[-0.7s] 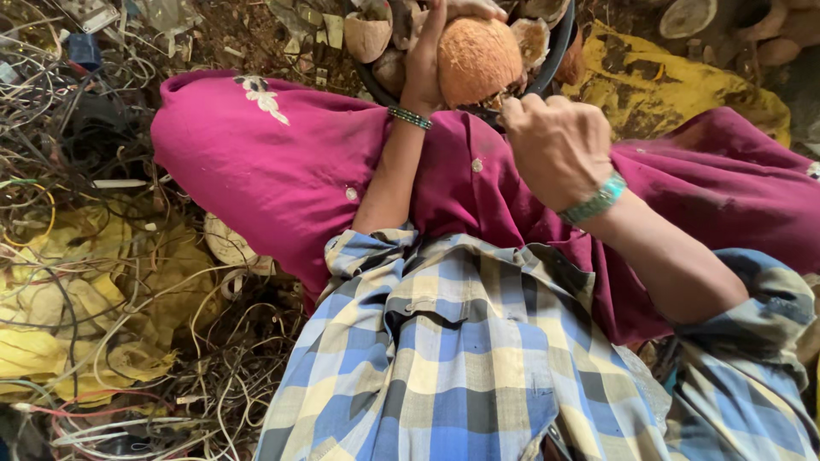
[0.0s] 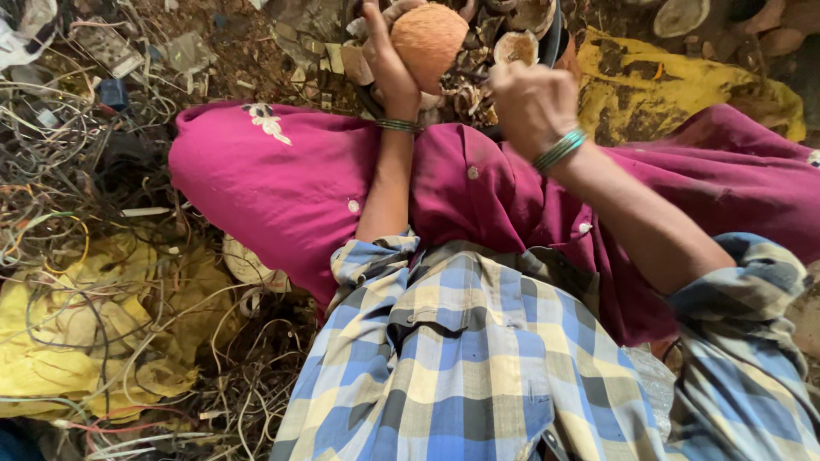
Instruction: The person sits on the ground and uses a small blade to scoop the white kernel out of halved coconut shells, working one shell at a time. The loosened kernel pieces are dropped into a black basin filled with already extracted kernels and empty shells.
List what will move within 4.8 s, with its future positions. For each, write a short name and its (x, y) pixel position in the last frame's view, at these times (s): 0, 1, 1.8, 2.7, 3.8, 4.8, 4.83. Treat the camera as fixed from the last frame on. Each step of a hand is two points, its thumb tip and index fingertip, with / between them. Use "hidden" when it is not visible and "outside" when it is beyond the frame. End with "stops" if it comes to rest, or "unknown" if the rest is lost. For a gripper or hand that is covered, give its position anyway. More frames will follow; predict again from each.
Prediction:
orange-brown coconut shell half: (429, 44) (465, 63) (427, 27) (435, 53) (443, 62) (426, 59) (428, 61)
small metal blade: (474, 74) hidden (484, 66) (451, 108) hidden (461, 94) (461, 100)
left hand: (366, 14)/(413, 6) (434, 16)/outside outside (356, 20)/(423, 8) (363, 23)/(427, 18) (357, 9)/(419, 11) (360, 9)/(424, 14)
right hand: (501, 73)/(511, 86) (521, 115)/(524, 123) (506, 78)/(510, 82) (485, 122)/(489, 119) (473, 118)/(482, 116) (490, 97)/(514, 117) (490, 102)/(517, 122)

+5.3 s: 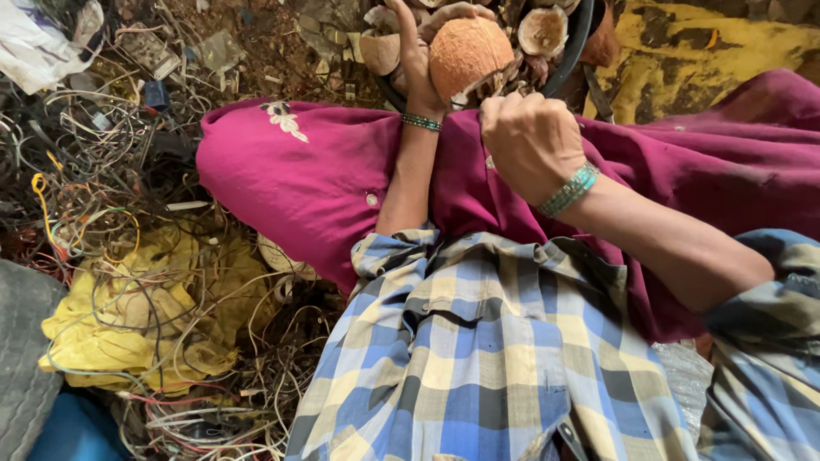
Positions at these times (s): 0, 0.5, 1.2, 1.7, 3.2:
orange-brown coconut shell half: (470, 58) (453, 35) (465, 54) (450, 32) (464, 28)
small metal blade: (476, 82) (467, 79) (461, 72) (457, 67) hidden
left hand: (394, 8)/(472, 15) (364, 9)/outside (380, 5)/outside (365, 14)/outside outside
right hand: (506, 110)/(519, 122) (506, 83)/(510, 92) (497, 105)/(513, 103) (490, 75)/(493, 82) (498, 80)/(502, 80)

